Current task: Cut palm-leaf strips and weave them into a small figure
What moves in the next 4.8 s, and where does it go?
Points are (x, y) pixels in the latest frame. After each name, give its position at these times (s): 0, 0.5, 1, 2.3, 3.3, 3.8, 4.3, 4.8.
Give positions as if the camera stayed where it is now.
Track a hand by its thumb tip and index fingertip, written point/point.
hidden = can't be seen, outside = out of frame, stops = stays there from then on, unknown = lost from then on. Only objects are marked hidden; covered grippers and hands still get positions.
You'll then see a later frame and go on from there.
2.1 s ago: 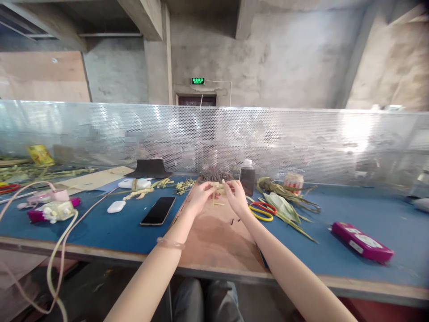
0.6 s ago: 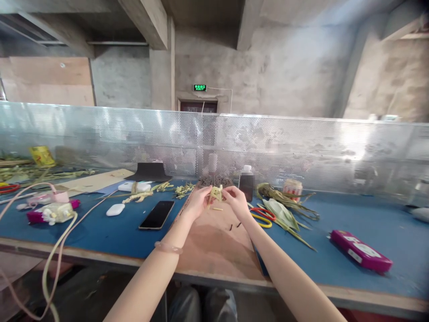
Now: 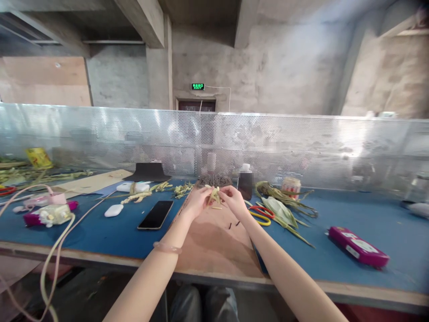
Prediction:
right hand: (218, 192)/(220, 192) (220, 193)/(221, 195) (229, 186)/(228, 189) (233, 184)/(231, 188) (225, 187)/(224, 189) (224, 187)/(223, 193) (219, 193)/(219, 202) (219, 192)/(220, 201)

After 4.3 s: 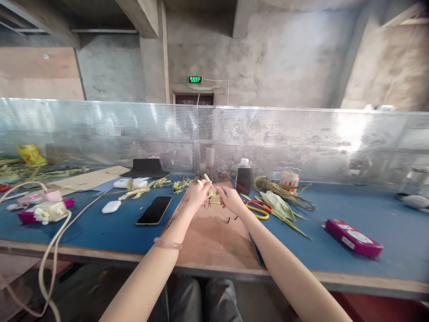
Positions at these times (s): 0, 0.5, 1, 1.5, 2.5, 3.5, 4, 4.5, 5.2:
left hand: (212, 183)/(211, 188) (217, 185)/(216, 190) (216, 183)/(212, 191) (213, 183)/(212, 190) (214, 184)/(214, 189) (214, 181)/(214, 189) (217, 183)/(218, 191) (218, 185)/(218, 193) (221, 188)/(222, 190)
right hand: (217, 188)/(217, 197) (217, 187)/(218, 196) (223, 182)/(225, 194) (225, 183)/(225, 193) (221, 186)/(219, 192) (223, 185)/(221, 189) stops

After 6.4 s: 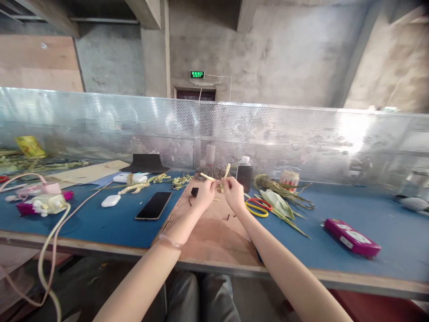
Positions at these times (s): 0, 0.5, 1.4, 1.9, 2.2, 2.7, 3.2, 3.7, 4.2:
right hand: (224, 180)/(222, 184) (225, 179)/(221, 184) (226, 184)/(223, 182) (221, 188)/(215, 188) (219, 189)/(213, 190) (216, 191)/(216, 182) (216, 190)/(212, 185) (215, 192)/(211, 188) (216, 190)/(215, 184)

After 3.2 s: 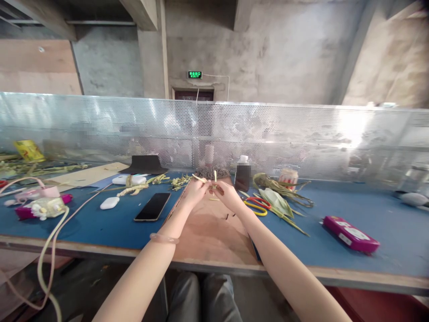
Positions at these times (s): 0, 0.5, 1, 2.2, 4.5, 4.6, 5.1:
left hand: (211, 181)/(211, 190) (210, 181)/(209, 187) (209, 180)/(209, 185) (214, 185)/(214, 180) (212, 182)/(214, 185) stops

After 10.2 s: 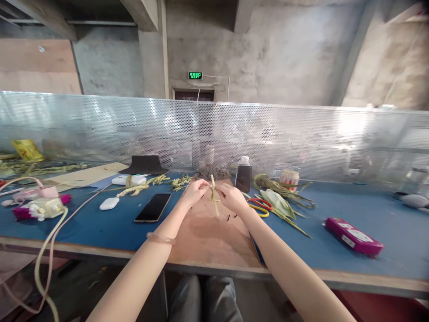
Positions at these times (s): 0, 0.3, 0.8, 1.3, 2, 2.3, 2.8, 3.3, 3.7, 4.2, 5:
left hand: (212, 186)/(210, 189) (211, 186)/(211, 189) (211, 185)/(210, 186) (215, 187)/(215, 186) (212, 186)/(215, 184) (210, 184)/(215, 185) (210, 185)/(213, 184) (211, 188)/(214, 183) (213, 190)/(215, 183) (213, 189)/(213, 179) (213, 186)/(212, 183)

